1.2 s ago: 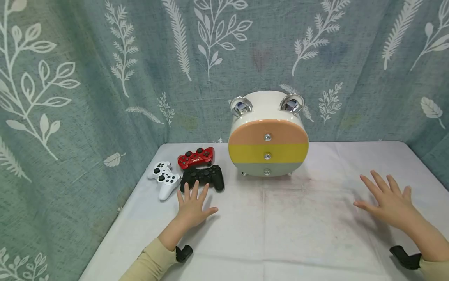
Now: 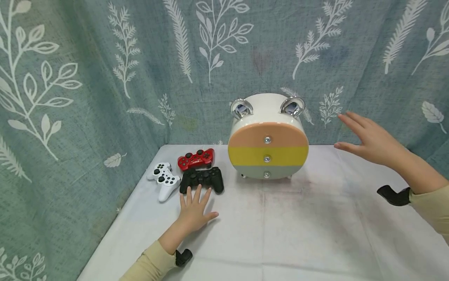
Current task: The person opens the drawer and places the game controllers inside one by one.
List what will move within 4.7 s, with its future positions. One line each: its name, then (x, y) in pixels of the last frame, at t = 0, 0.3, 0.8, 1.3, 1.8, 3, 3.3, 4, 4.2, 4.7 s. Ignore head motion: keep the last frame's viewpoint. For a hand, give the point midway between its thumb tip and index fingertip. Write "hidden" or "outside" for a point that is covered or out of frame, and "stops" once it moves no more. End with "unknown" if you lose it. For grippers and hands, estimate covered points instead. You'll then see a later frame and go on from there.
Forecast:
right hand: (327, 131) (312, 117) (290, 102) (277, 104) (280, 106) stops

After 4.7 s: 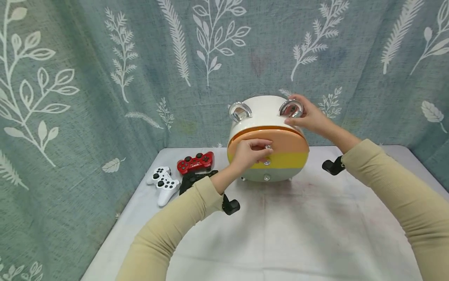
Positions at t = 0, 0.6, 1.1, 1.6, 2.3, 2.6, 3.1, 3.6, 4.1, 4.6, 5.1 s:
orange drawer with silver knob: (269, 142) (270, 148) (270, 154) (271, 161) (271, 172) (271, 176) (270, 180) stops
left hand: (264, 147) (264, 153) (265, 160) (266, 168) (266, 180) (265, 185) (265, 188) (263, 188) (241, 169) (205, 145) (198, 158)

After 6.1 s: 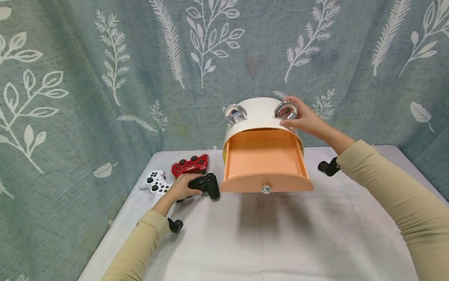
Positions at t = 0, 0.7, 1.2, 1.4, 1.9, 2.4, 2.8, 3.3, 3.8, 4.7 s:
black game controller: (198, 184) (198, 185) (199, 185) (197, 182) (193, 174) (188, 164) (187, 158) (190, 148) (206, 144) (248, 148)
left hand: (193, 183) (193, 183) (193, 183) (192, 181) (186, 172) (182, 162) (183, 155) (185, 146) (201, 143) (240, 146)

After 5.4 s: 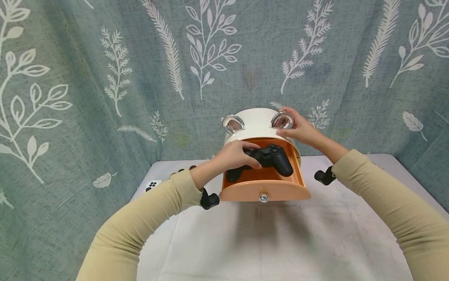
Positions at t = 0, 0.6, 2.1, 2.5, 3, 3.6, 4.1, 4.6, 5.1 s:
orange drawer with silver knob: (265, 190) (265, 190) (265, 190) (265, 190) (265, 190) (264, 190) (265, 187) (264, 171) (261, 156)
left hand: (253, 157) (254, 159) (248, 153) (249, 160) (259, 198) (261, 205) (260, 196) (259, 178) (257, 160)

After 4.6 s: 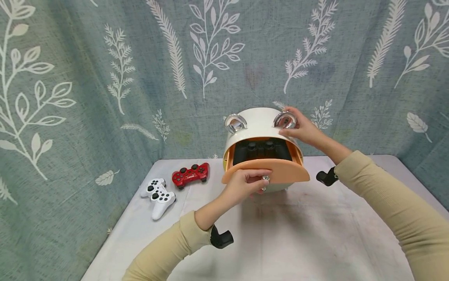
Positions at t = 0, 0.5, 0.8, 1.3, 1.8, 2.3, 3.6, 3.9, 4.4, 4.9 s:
orange drawer with silver knob: (266, 171) (264, 155) (263, 151) stops
yellow drawer with silver knob: hidden (264, 171) (264, 171) (264, 171) (264, 171) (264, 171) (263, 170) (264, 170) (264, 174) (264, 184)
left hand: (262, 178) (260, 160) (259, 154) (259, 152) (260, 152) (256, 163) (258, 172) (258, 172) (258, 177) (259, 188)

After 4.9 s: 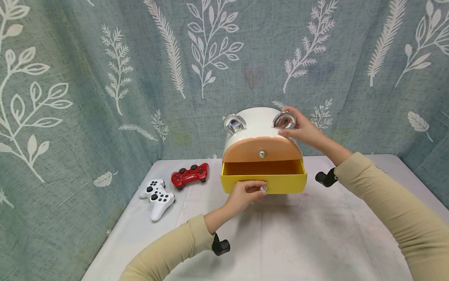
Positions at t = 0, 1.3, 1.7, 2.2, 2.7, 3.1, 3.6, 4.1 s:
yellow drawer with silver knob: (264, 185) (266, 205) stops
left hand: (259, 189) (261, 210) (262, 213) (262, 216) (261, 215) (261, 216) (246, 200) (204, 155)

